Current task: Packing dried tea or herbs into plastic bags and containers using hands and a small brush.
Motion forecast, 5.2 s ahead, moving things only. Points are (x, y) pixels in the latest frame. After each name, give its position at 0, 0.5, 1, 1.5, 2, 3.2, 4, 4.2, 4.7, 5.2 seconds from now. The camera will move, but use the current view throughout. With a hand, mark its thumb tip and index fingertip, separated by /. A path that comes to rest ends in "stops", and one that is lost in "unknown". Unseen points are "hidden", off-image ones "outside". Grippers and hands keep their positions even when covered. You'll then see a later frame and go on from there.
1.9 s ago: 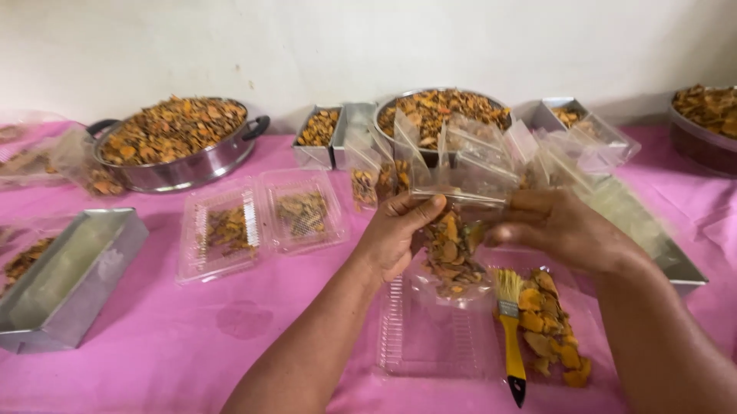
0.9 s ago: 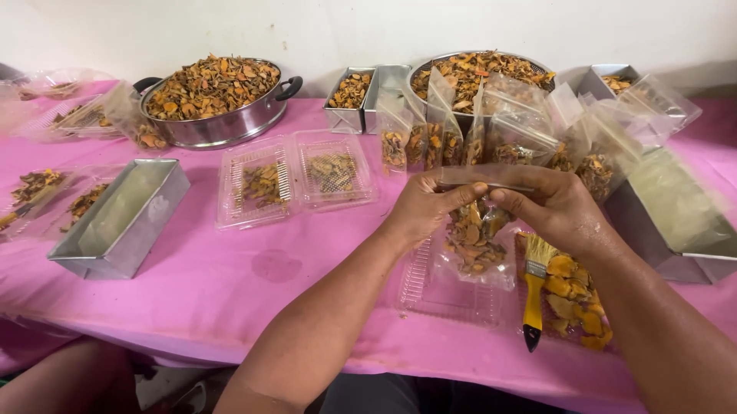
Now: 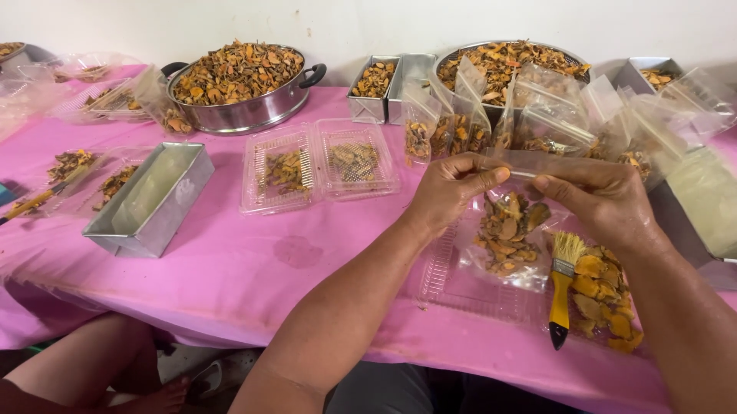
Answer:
clear zip bag of dried herb slices: (508, 225) (507, 231) (508, 237) (508, 236) (508, 233) (488, 169) (459, 134) (452, 140) (410, 204) (357, 279)
left hand: (504, 177)/(505, 169) (509, 181)/(507, 178) (515, 187)/(510, 184) (511, 182)/(514, 181) (504, 182)/(506, 175) (464, 122)/(461, 119) (385, 132)/(390, 132) (373, 148)/(376, 146) (453, 259)/(440, 199) (389, 342)/(390, 249)
right hand: (538, 184)/(529, 180) (534, 188)/(515, 171) (528, 194)/(523, 180) (531, 189)/(522, 183) (535, 187)/(525, 182) (524, 160)/(531, 128) (502, 187)/(517, 183) (488, 194)/(503, 192) (463, 234)/(475, 231) (407, 297)/(417, 294)

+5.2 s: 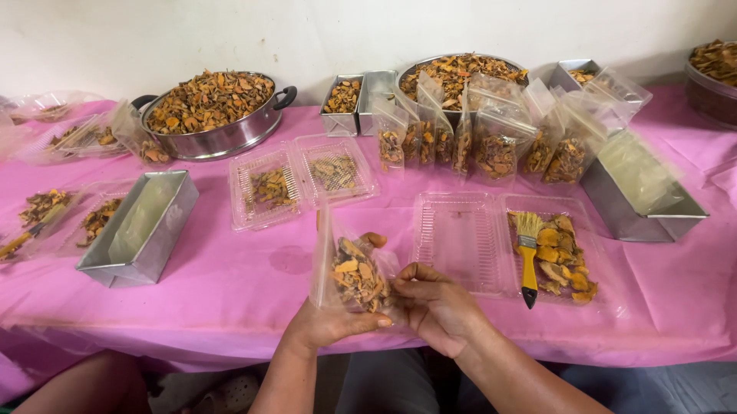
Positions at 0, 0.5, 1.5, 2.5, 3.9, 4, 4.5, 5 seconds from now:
clear zip bag of dried herb slices: (352, 268) (344, 283) (348, 260) (423, 137) (426, 143) stops
yellow-handled brush: (527, 256) (527, 256) (527, 256) (527, 256) (527, 256) (497, 274) (528, 240) (528, 214)
clear clamshell container with large herb slices: (509, 247) (509, 247) (509, 247) (509, 247) (471, 269) (459, 276) (449, 272) (454, 253)
left hand: (386, 320)/(376, 242) (354, 291)/(373, 253) (384, 319)/(341, 212) (458, 157)/(386, 132) (434, 336)/(464, 307) (417, 342)/(447, 317) (422, 335)/(461, 320) (423, 336)/(466, 318)
right hand: (395, 286)/(404, 282) (389, 286)/(383, 282) (402, 289)/(393, 291) (414, 362)/(405, 364) (478, 339)/(466, 324) (476, 341)/(462, 325) (600, 245)/(590, 240) (580, 210)/(571, 207)

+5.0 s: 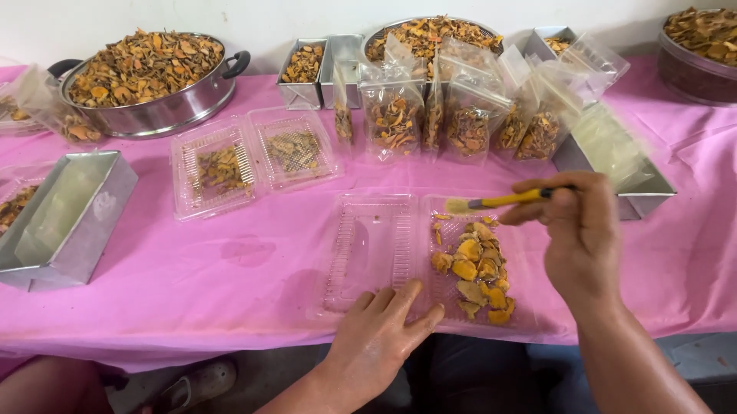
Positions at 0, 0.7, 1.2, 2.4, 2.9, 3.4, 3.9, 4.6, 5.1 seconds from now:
yellow-handled brush: (504, 200) (480, 214) (479, 203) (507, 206) (507, 202) (501, 190) (512, 211) (483, 202) (484, 216)
left hand: (391, 328)/(436, 309) (410, 308)/(440, 293) (408, 306)/(437, 294) (441, 308)/(437, 293) (439, 305)/(440, 289) (440, 304)/(444, 284) (441, 306)/(447, 284) (415, 300)/(446, 279) (415, 298)/(443, 281)
right hand: (560, 192)/(549, 188) (532, 204)/(507, 199) (514, 184)/(503, 177) (530, 173)/(525, 176) (533, 171)/(529, 168) (518, 175)/(510, 178) (540, 189)/(528, 197) (514, 179)/(504, 180) (514, 190)/(502, 191)

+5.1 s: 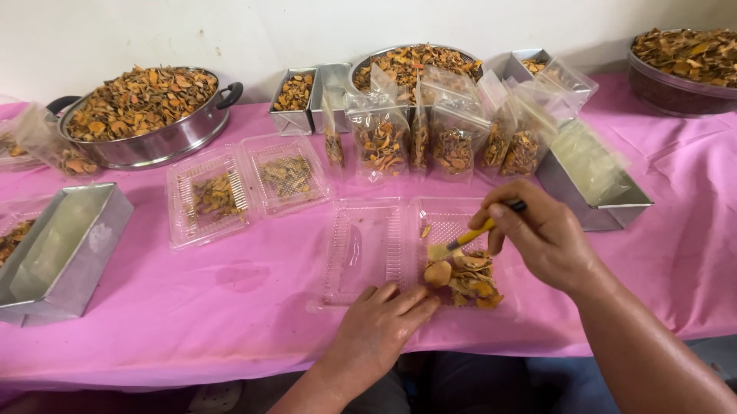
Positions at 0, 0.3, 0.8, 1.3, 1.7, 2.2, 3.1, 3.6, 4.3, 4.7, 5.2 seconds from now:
yellow-handled brush: (471, 235) (452, 217) (464, 234) (496, 232) (471, 229) (498, 183) (504, 197) (510, 194) (508, 192) (511, 189) (514, 176)
round orange dried slice: (438, 274) (438, 274) (438, 274) (438, 274) (438, 274) (438, 274) (443, 253) (441, 264) (443, 252) (448, 234) (424, 213)
left hand: (408, 318)/(434, 299) (409, 321)/(435, 301) (409, 321)/(433, 300) (409, 319)/(436, 300) (410, 316)/(436, 301) (418, 294)/(431, 276) (442, 251)/(442, 247) (435, 258)/(439, 246) (433, 249)/(444, 229) (443, 237)/(446, 226) (416, 217)/(403, 190)
right hand: (495, 210)/(485, 211) (469, 215)/(457, 209) (487, 217)/(470, 198) (537, 199)/(523, 186) (496, 203)/(484, 194) (534, 154)/(526, 147) (524, 158)/(515, 161) (547, 145)/(531, 154) (546, 143)/(533, 152) (551, 141)/(537, 152) (569, 141)/(556, 143)

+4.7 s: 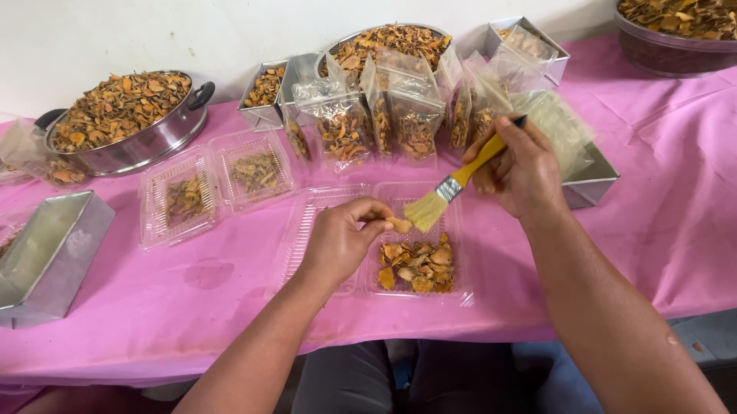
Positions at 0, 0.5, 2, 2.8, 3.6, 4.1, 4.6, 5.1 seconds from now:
yellow-handled brush: (464, 174) (464, 160) (470, 148) stops
round orange dried slice: (398, 224) (379, 203) hidden (392, 212) stops
left hand: (394, 228)/(396, 216) (371, 207)/(360, 181) (398, 200)/(408, 188) (382, 244)/(386, 249) (387, 262)/(395, 264) (424, 254)/(420, 255) (428, 262)/(425, 251) (427, 261)/(426, 257)
right hand: (501, 120)/(489, 132) (517, 119)/(503, 122) (517, 121)/(519, 120) (515, 120)/(517, 121) (510, 123)/(516, 122) (512, 122)/(518, 120) (513, 120)/(519, 119) (506, 121)/(511, 120)

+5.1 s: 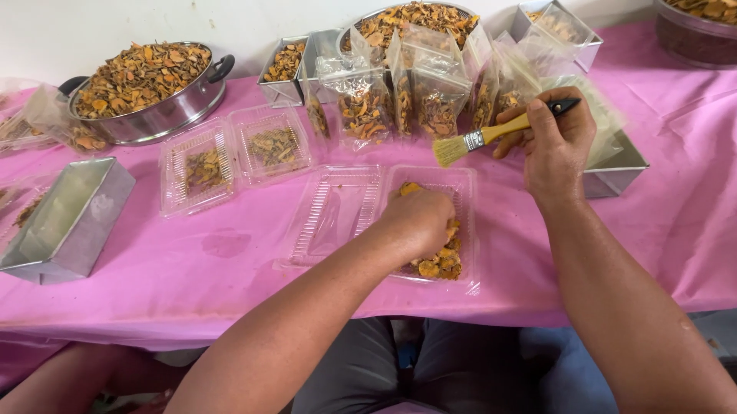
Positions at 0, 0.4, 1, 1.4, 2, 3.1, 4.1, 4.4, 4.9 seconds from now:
yellow-handled brush: (495, 132) (494, 133) (474, 143) (474, 145) (462, 180) (501, 139) (495, 142) (493, 146) (470, 164)
brownish dried slice: hidden hidden (402, 183) (397, 175) (399, 167) (419, 185) hidden hidden hidden
small brown dried slice: hidden hidden hidden hidden hidden hidden (434, 233) (415, 196) (407, 180)
left hand: (444, 240)/(443, 237) (426, 234)/(426, 239) (396, 185)/(395, 156) (385, 180)/(377, 134) (388, 173)/(379, 126) (422, 176)/(430, 160) (437, 243)/(438, 238) (402, 202)/(408, 176) (401, 188)/(399, 141)
right hand: (536, 99)/(542, 99) (534, 100)/(538, 98) (505, 121)/(511, 115) (503, 139)/(516, 126) (489, 157)/(483, 155) (537, 107)/(536, 111) (533, 106)/(529, 113) (543, 107)/(540, 111) (507, 118)/(508, 119)

